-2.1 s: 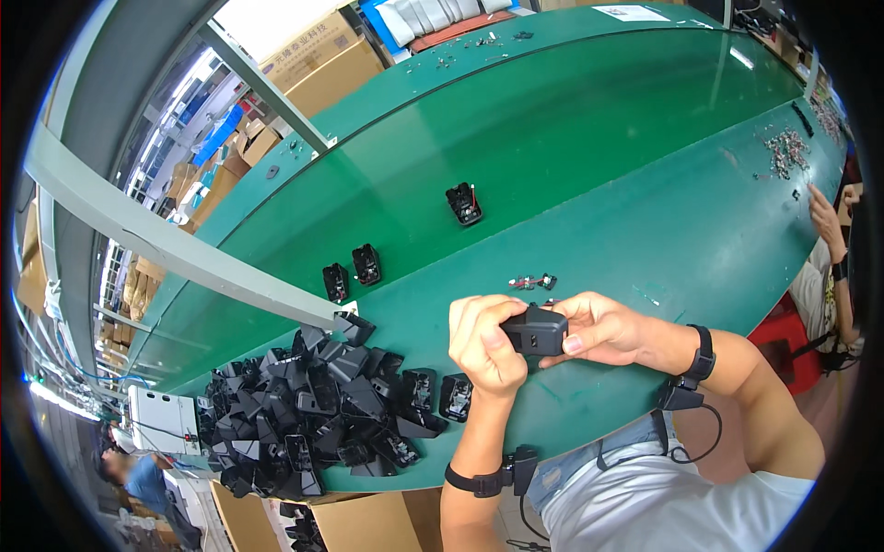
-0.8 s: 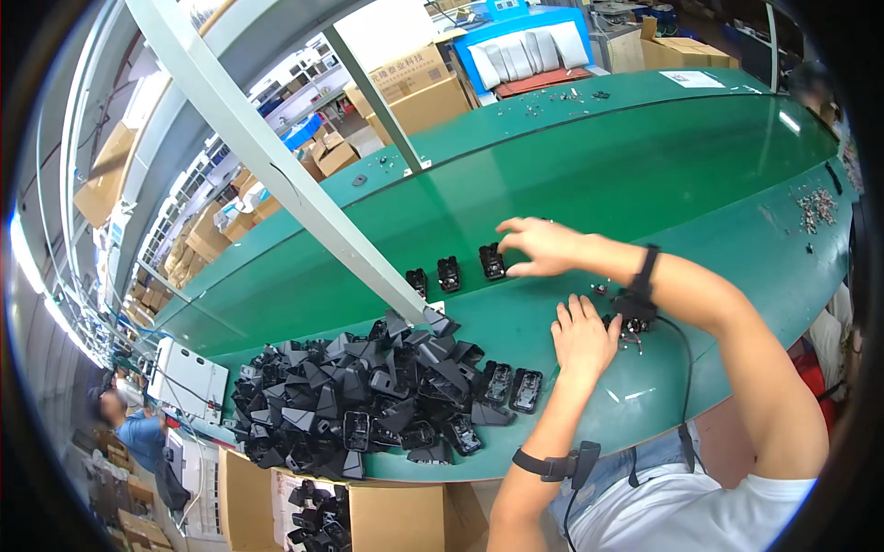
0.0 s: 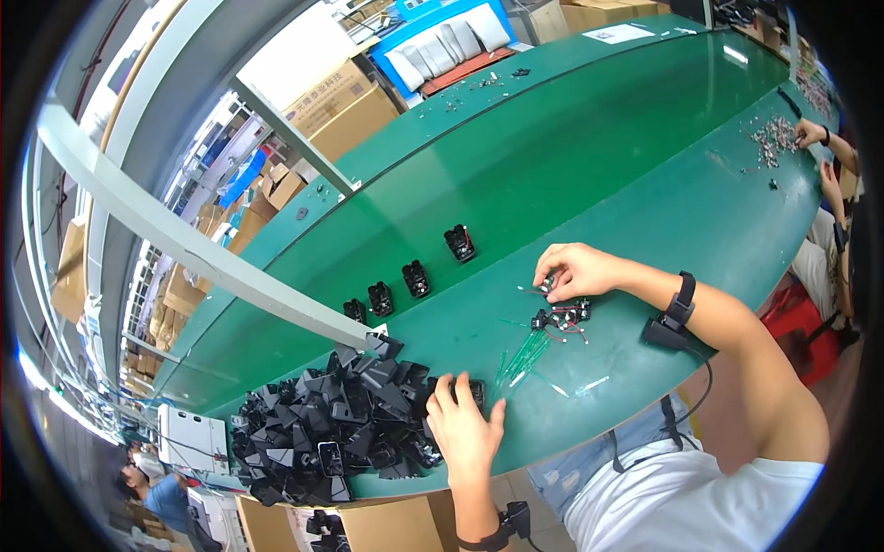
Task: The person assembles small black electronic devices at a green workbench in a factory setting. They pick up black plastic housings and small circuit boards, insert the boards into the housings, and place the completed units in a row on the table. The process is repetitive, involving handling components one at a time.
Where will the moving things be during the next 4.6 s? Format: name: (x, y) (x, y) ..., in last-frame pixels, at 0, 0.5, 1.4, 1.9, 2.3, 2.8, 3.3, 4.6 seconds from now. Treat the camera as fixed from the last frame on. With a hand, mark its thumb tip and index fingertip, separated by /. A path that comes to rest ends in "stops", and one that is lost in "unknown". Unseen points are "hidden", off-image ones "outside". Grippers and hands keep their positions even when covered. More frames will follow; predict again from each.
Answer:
black plastic housing: (475, 395) (481, 367) (544, 299) (551, 297) (555, 301) (549, 294) (517, 268) (448, 245)
small wired circuit board: (546, 286) (553, 291) (552, 294) (562, 296) hidden hidden hidden hidden
left hand: (494, 401)/(461, 371) (496, 379)/(469, 349) (565, 320)/(522, 275) (570, 320)/(527, 270) (578, 326)/(539, 268) (575, 316)/(536, 271) (549, 292)/(502, 269) (490, 341)/(476, 323)
right hand: (551, 295)/(539, 285) (561, 280)/(557, 276) (561, 311)/(563, 302) (567, 306)/(574, 294) (571, 315)/(566, 309) (580, 317)/(569, 314) (555, 270)/(555, 267) (554, 306)/(549, 293)

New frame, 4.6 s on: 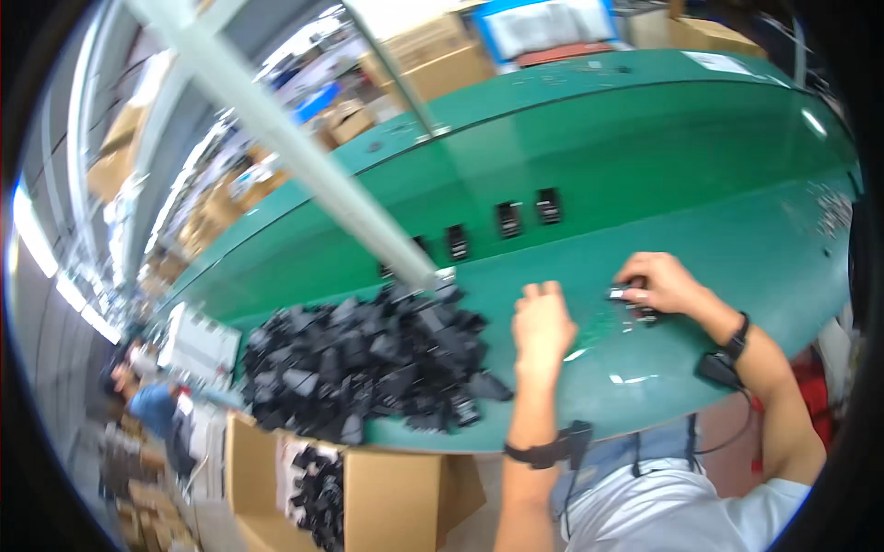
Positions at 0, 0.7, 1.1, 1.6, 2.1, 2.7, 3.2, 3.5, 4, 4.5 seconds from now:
black plastic housing: hidden (606, 293) (621, 299) (624, 299) (624, 286) (629, 275) (634, 280) (636, 282) (646, 289) (638, 294)
small wired circuit board: (620, 291) (633, 278) (625, 294) (623, 287) (628, 289) (620, 298) (619, 301) hidden hidden hidden
left hand: (556, 314)/(547, 292) (603, 308)/(597, 281) (623, 308)/(611, 289) (625, 308)/(615, 295) (624, 317)/(599, 258) (625, 314)/(595, 258) (627, 318)/(612, 255) (631, 323)/(612, 253) (651, 330)/(624, 258) (651, 323)/(626, 267)
right hand: (626, 297)/(624, 283) (639, 270)/(635, 269) (628, 283)/(615, 292) (627, 297)/(618, 279) (638, 290)/(637, 283) (630, 306)/(633, 298) (625, 307)/(628, 301) (637, 317)/(626, 310) (642, 314)/(642, 318) (640, 293)/(617, 304)

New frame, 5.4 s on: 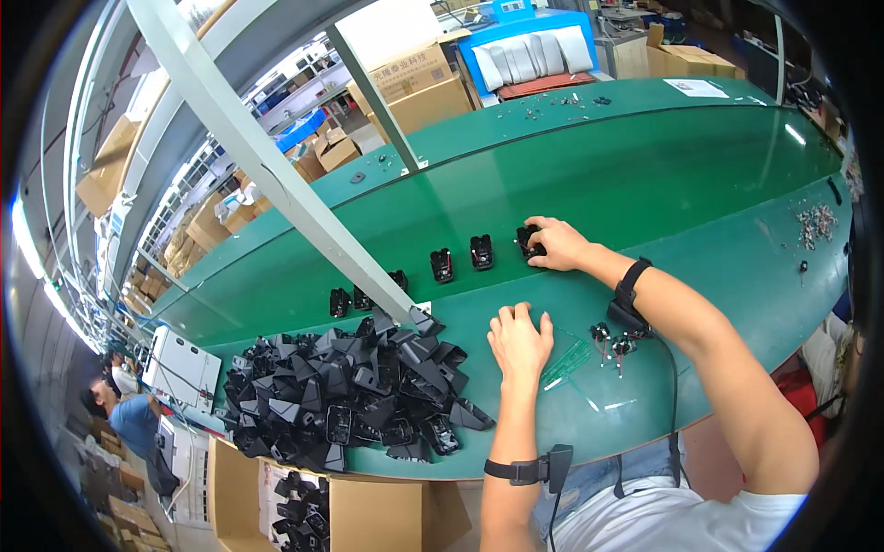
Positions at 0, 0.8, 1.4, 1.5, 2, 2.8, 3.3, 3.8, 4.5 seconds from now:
black plastic housing: hidden hidden hidden (486, 316) (613, 314) (626, 292) (627, 293) (637, 314) (628, 304)
small wired circuit board: hidden (615, 321) (620, 305) (618, 302) (623, 300) (628, 296) (632, 302) (633, 309) (626, 312)
left hand: (544, 316)/(524, 308) (453, 356)/(438, 338) (445, 342)/(438, 323) (488, 321)/(477, 301) (612, 321)/(594, 292) (628, 332)/(602, 274) (626, 332)/(605, 277) (613, 306)/(626, 311) (595, 288)/(604, 280)
right hand: (534, 263)/(532, 244) (624, 317)/(616, 312) (626, 297)/(618, 291) (627, 300)/(620, 293) (623, 296)/(626, 297) (633, 300)/(634, 295) (637, 302)/(637, 294) (642, 309)/(643, 302) (636, 315)/(639, 311)

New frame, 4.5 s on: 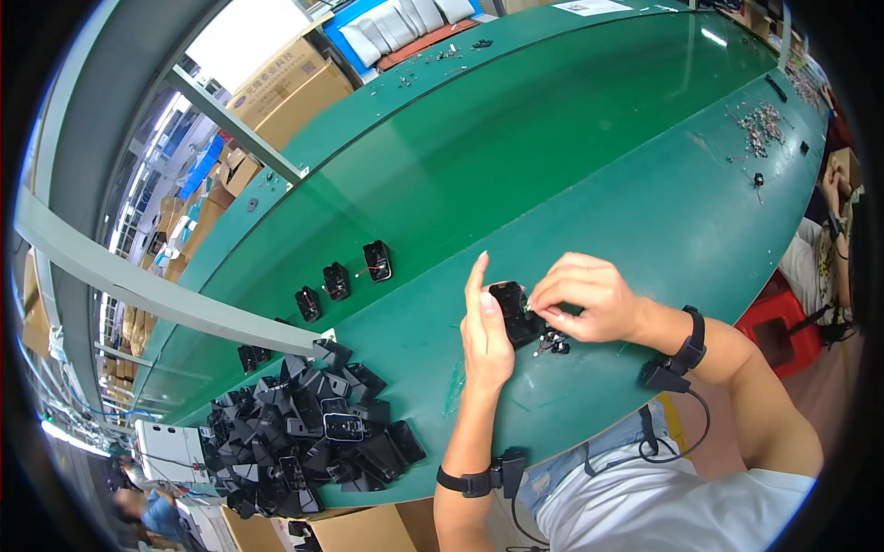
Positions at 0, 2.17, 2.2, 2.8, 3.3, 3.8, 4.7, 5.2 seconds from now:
black plastic housing: (517, 313) (407, 245) (410, 246) (390, 260) stops
black plastic housing: hidden (402, 449) (402, 449) (436, 467) (501, 356) (481, 347) (499, 349) (508, 343)
small wired circuit board: hidden hidden hidden (544, 345) (520, 326) (530, 312) (524, 343) (521, 355)
left hand: (480, 292)/(498, 268) (423, 458)/(392, 442) (423, 459)/(394, 443) (446, 465)/(417, 446) (530, 351)/(503, 323) (518, 341)/(484, 312) (532, 354)/(488, 309) (537, 361)/(495, 300)
right hand: (543, 308)/(543, 307) (430, 259)/(427, 241) (432, 258)/(427, 239) (545, 360)/(537, 339) (520, 319)/(527, 316) (535, 306)/(531, 298) (538, 343)/(534, 334) (531, 357)/(526, 350)

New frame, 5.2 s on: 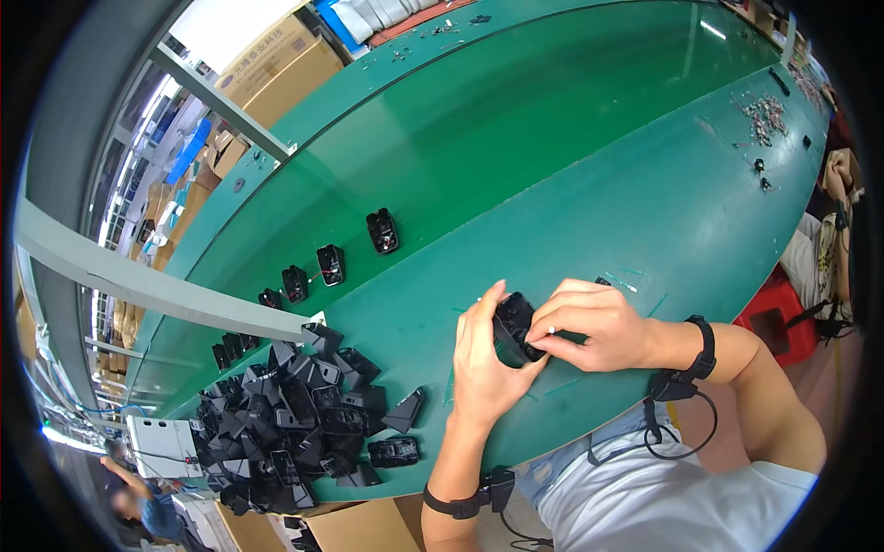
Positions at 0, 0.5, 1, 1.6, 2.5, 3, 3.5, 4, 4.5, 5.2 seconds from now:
black plastic housing: (517, 327) (515, 333) (523, 356) (419, 211) (375, 244) stops
black plastic housing: (403, 411) (403, 411) (403, 411) (408, 397) (473, 357) (508, 309) (501, 303) (512, 313) (521, 318) (539, 336)
small wired circuit board: hidden hidden hidden hidden (493, 322) (531, 284) (524, 284) (528, 334) (536, 313) (540, 343)
left hand: (544, 346)/(500, 280) (542, 345)/(491, 274) (560, 363)/(521, 288) (431, 407)/(410, 382) (496, 362)/(470, 333) (535, 317)/(517, 281) (530, 328)/(468, 270) (543, 339)/(486, 282) (548, 345)/(505, 279) (554, 382)/(527, 287)
right hand: (539, 343)/(535, 335) (543, 367)/(526, 340) (555, 362)/(546, 360) (431, 238)/(428, 217) (499, 331)/(489, 317) (541, 291)/(531, 275) (536, 287)/(536, 270) (535, 339)/(530, 326) (549, 313)/(547, 305) (554, 344)/(560, 343)

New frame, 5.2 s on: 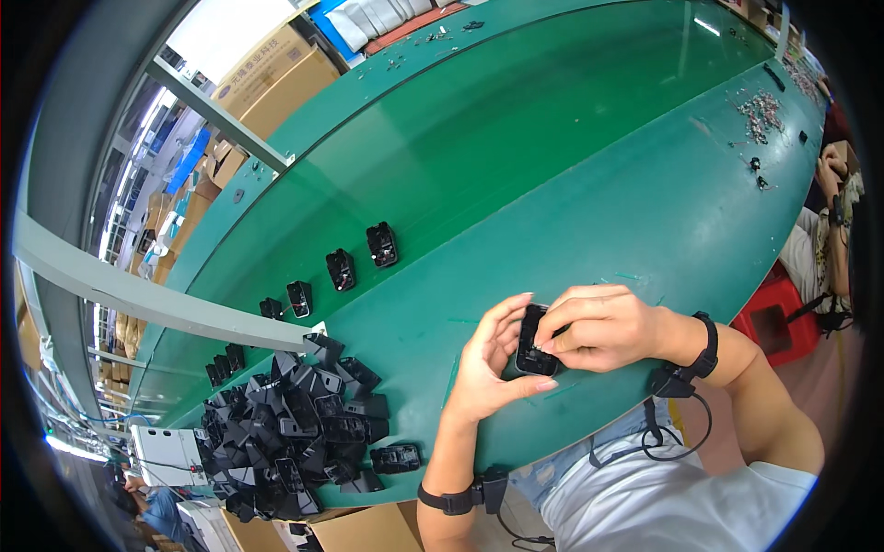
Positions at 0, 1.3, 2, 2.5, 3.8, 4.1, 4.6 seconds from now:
black plastic housing: (537, 341) (510, 346) (429, 238) (405, 247) stops
black plastic housing: (395, 458) (395, 458) (399, 456) (401, 448) (493, 320) (512, 322) (522, 325)
small wired circuit board: hidden hidden hidden hidden (533, 302) (530, 321) (532, 345)
left hand: (554, 386)/(525, 293) (564, 318)/(507, 265) (431, 438)/(394, 436) (433, 437)/(409, 452) (533, 337)/(472, 285) (544, 345)/(495, 286) (551, 357)/(512, 292)
right hand: (553, 349)/(559, 348) (559, 301)/(568, 295) (459, 238)/(457, 222) (441, 255)/(435, 235) (535, 304)/(533, 297) (541, 323)/(537, 315) (543, 343)/(539, 338)

